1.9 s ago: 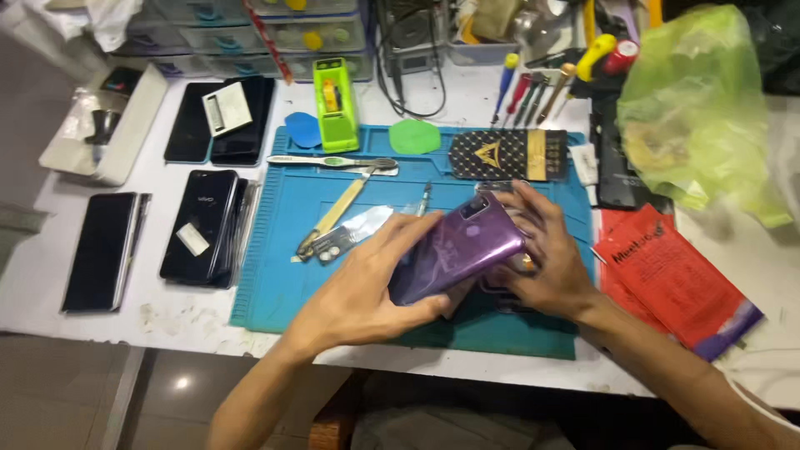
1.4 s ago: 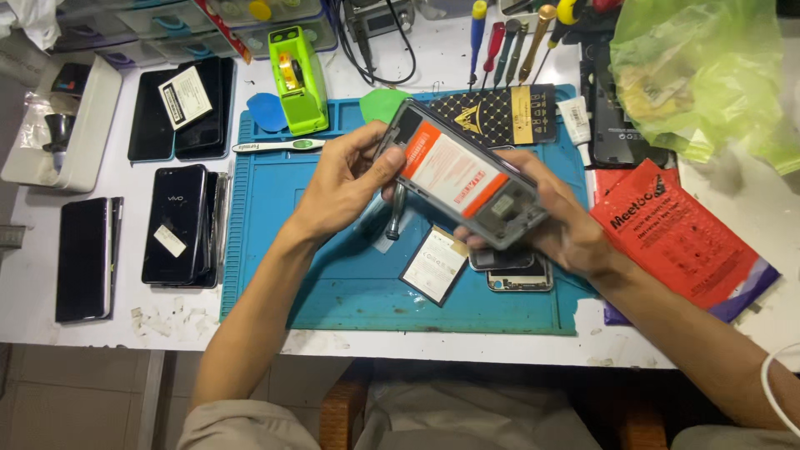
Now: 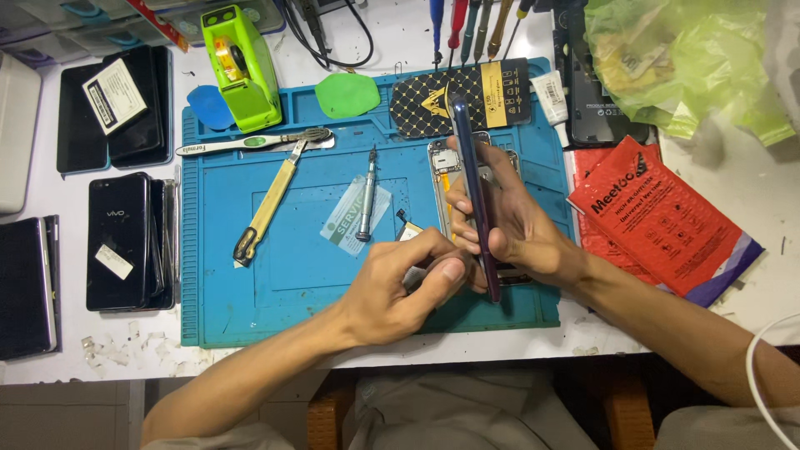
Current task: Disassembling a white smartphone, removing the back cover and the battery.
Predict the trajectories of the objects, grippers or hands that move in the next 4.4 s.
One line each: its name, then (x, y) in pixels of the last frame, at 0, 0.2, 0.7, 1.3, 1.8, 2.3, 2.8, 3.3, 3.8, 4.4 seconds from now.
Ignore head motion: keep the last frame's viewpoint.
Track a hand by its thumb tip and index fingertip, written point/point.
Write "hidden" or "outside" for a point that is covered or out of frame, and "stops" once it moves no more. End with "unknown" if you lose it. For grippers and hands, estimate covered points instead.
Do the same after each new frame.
phone body with orange battery label: (470, 200) (469, 197) (462, 193) (458, 178) (454, 199) (440, 222) (434, 251) (432, 241) (457, 249) (456, 256)
purple phone back cover: (476, 200) (475, 197) (468, 191) (475, 174) (461, 197) (451, 220) (444, 247) (442, 237) (463, 246) (461, 254)
flat metal pry tool with black grip: (422, 274) (417, 278) (414, 277) (411, 264) (404, 272) (395, 281) (395, 272) (393, 271) (387, 270) (388, 279)
left hand: (456, 268)/(454, 287) (463, 269)/(458, 291) (457, 264)/(445, 292) (444, 249)/(433, 278) (447, 258)/(440, 287) (429, 256)/(429, 294) (402, 234)/(405, 271) (403, 234)/(401, 265) (429, 254)/(429, 273) (430, 255)/(428, 275)
right hand: (491, 248)/(452, 148) (481, 252)/(459, 142) (468, 255)/(468, 140) (461, 227)/(494, 129) (466, 247)/(472, 156) (451, 280)/(459, 178) (451, 311)/(449, 203) (451, 276)/(447, 176) (448, 302)/(441, 185) (440, 312)/(442, 198)

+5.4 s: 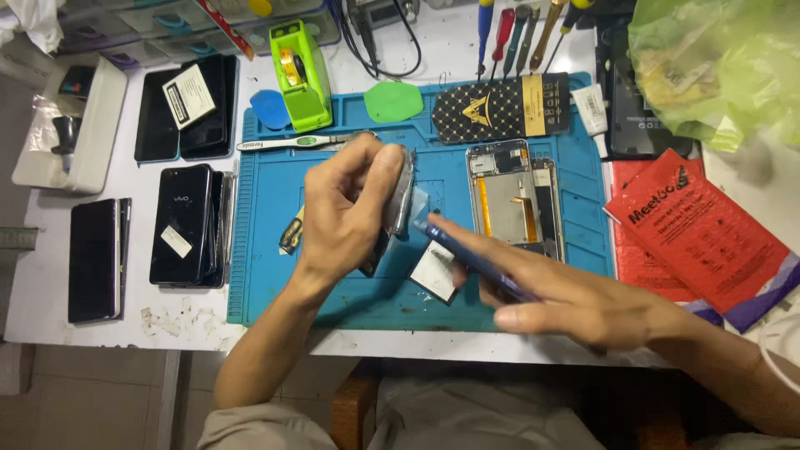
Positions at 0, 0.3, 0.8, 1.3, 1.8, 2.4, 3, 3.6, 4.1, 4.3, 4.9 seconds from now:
phone body with orange battery label: (492, 274) (511, 263) (516, 250) (521, 260) (512, 260) (519, 266) (522, 265) (550, 241) (507, 268) (509, 274) (506, 290)
purple phone back cover: (496, 269) (515, 251) (521, 243) (526, 256) (515, 257) (521, 261) (526, 260) (555, 225) (518, 244) (517, 255) (513, 285)
flat metal pry tool with black grip: (389, 219) (427, 220) hidden hidden hidden hidden hidden (446, 227) (445, 245) (445, 254) hidden
left hand: (393, 157)/(384, 199) (434, 226)/(409, 220) (427, 206)/(438, 200) (423, 220)/(434, 220) (451, 247)/(424, 224) (416, 222)/(417, 219) (427, 236)/(434, 215) (446, 224)/(431, 223) (423, 230)/(434, 237) (424, 246)/(445, 245) (441, 277)/(450, 270)
right hand: (498, 322)/(433, 224) (517, 270)/(441, 216) (530, 270)/(454, 212) (528, 275)/(457, 230) (501, 276)/(445, 226) (501, 270)/(447, 221) (499, 265)/(449, 215) (538, 222)/(478, 236) (543, 275)/(450, 240) (527, 277)/(449, 253) (528, 301)/(450, 275)

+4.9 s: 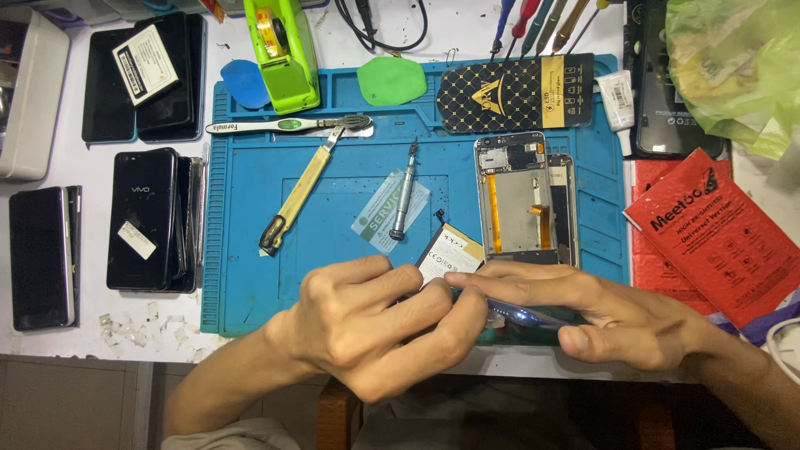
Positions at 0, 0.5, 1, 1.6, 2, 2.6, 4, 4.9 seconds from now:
phone body with orange battery label: (531, 324) (528, 325) (527, 327) (514, 322) (503, 310) (485, 282) (493, 293) (490, 277)
purple phone back cover: (540, 319) (538, 321) (539, 322) (523, 320) (508, 307) (489, 280) (497, 290) (495, 276)
left hand: (462, 321)/(469, 303) (462, 310)/(470, 305) (470, 323)/(469, 320) (466, 309)/(462, 310) (463, 297)/(460, 299) (465, 279)/(454, 262) (464, 298)/(456, 272) (467, 280)/(456, 253)
right hand: (566, 349)/(460, 294) (548, 353)/(448, 299) (550, 347)/(440, 300) (528, 341)/(453, 298) (516, 325)/(448, 286) (489, 295)/(447, 262) (496, 316)/(446, 257) (490, 298)/(452, 248)

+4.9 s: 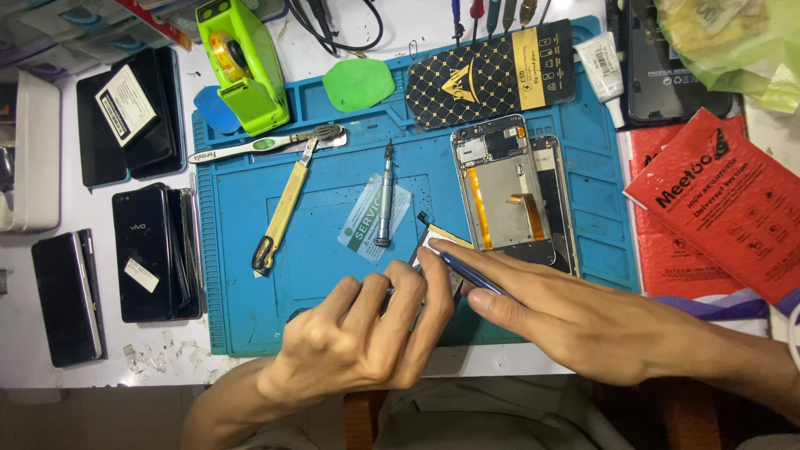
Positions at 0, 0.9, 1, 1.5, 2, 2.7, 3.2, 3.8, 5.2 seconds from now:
phone body with orange battery label: (475, 278) (541, 337) (542, 341) (540, 343) (544, 342) (514, 308) (509, 302) (510, 291) (515, 275)
purple phone back cover: (480, 275) (489, 284) (484, 281) (471, 287) (565, 345) (499, 283) (484, 259) (476, 237) (498, 215)
left hand: (436, 290)/(428, 260) (435, 295)/(429, 266) (432, 290)/(424, 272) (405, 284)/(412, 288) (395, 308)/(409, 306) (393, 258)/(410, 270) (363, 255)/(392, 252) (369, 249)/(401, 246) (395, 236)/(417, 226)
right hand: (472, 302)/(437, 249) (476, 299)/(484, 346) (476, 303)/(488, 346) (467, 309)/(462, 338) (460, 318)/(479, 349) (503, 316)/(439, 309) (497, 286)/(436, 289) (490, 260)/(458, 310) (514, 253)/(442, 233)

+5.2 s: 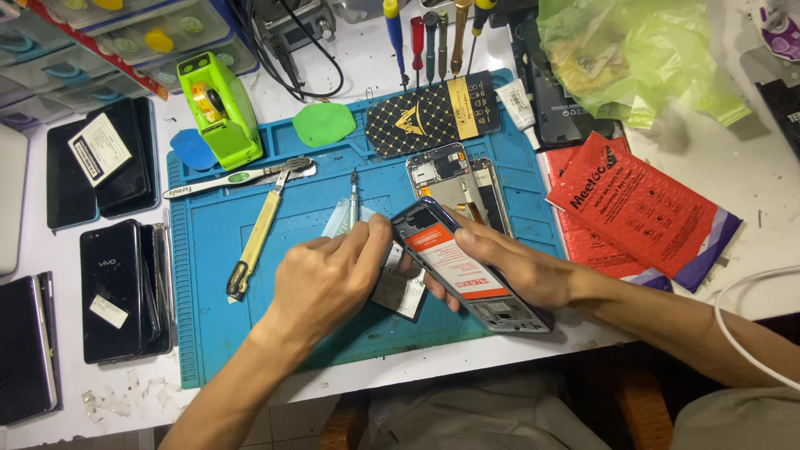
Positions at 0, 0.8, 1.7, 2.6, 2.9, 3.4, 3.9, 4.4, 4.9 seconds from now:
phone body with orange battery label: (466, 267) (465, 250) (461, 228) (482, 227) (484, 228) (496, 227) (508, 222) (507, 207) (496, 215)
purple phone back cover: (448, 219) (462, 200) hidden hidden hidden hidden hidden hidden hidden
flat metal pry tool with black grip: (391, 256) (374, 218) (404, 261) (435, 281) (438, 279) (449, 275) (425, 264) (405, 254) (357, 256)
left hand: (363, 246)/(382, 237) (361, 220)/(371, 226) (404, 234)/(411, 246) (442, 272)/(429, 295) (445, 277)/(440, 295) (449, 281)/(438, 303) (457, 312)/(454, 328) (396, 248)/(377, 269) (318, 194)/(294, 187)
right hand: (462, 246)/(404, 241) (474, 218)/(407, 247) (478, 175)/(433, 209) (526, 154)/(430, 184) (529, 151)/(430, 179) (558, 142)/(438, 163) (580, 133)/(453, 153) (574, 125)/(457, 135) (562, 141)/(455, 169)

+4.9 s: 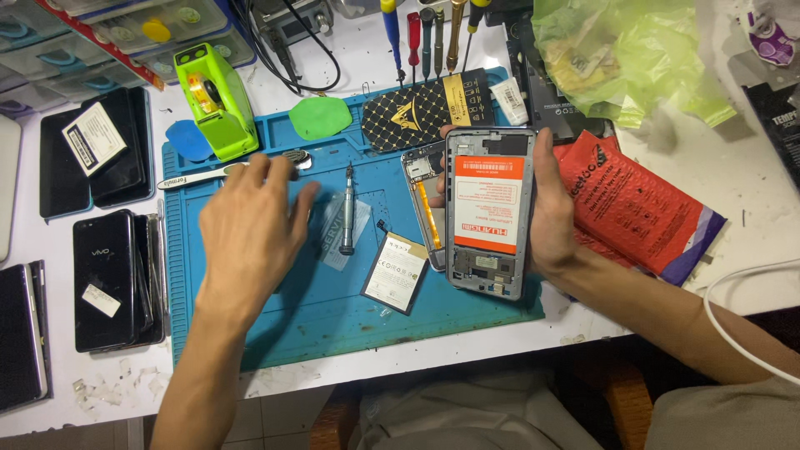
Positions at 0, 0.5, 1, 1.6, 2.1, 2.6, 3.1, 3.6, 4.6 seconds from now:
phone body with orange battery label: (488, 212) (457, 223) (422, 215) (348, 166) (327, 164) (424, 253) (422, 218) (443, 207) (451, 202)
purple phone back cover: hidden (495, 210) (489, 228) (531, 149) (477, 185) (484, 191) stops
flat metal pry tool with black grip: (351, 247) (294, 247) (294, 247) (294, 247) (294, 247) (294, 247) (294, 247) hidden hidden
silver precision screwdriver: (349, 210) (349, 210) (349, 210) (349, 210) (349, 210) (349, 210) (349, 210) (349, 210) (344, 173)
left hand: (315, 190)/(291, 182) (451, 297)/(424, 214) (422, 225)/(424, 217) (376, 210)/(350, 175) (358, 199)/(341, 172) (417, 239)/(436, 246) (372, 214)/(406, 206) (345, 212)/(316, 227) (349, 196)/(341, 189)
right hand: (552, 141)/(449, 167) (507, 196)/(461, 150) (510, 158)/(445, 143) (574, 92)/(550, 89) (481, 144)/(481, 107) (470, 188)/(440, 185) (441, 213)/(431, 193) (466, 165)/(443, 160) (445, 205)/(434, 161)

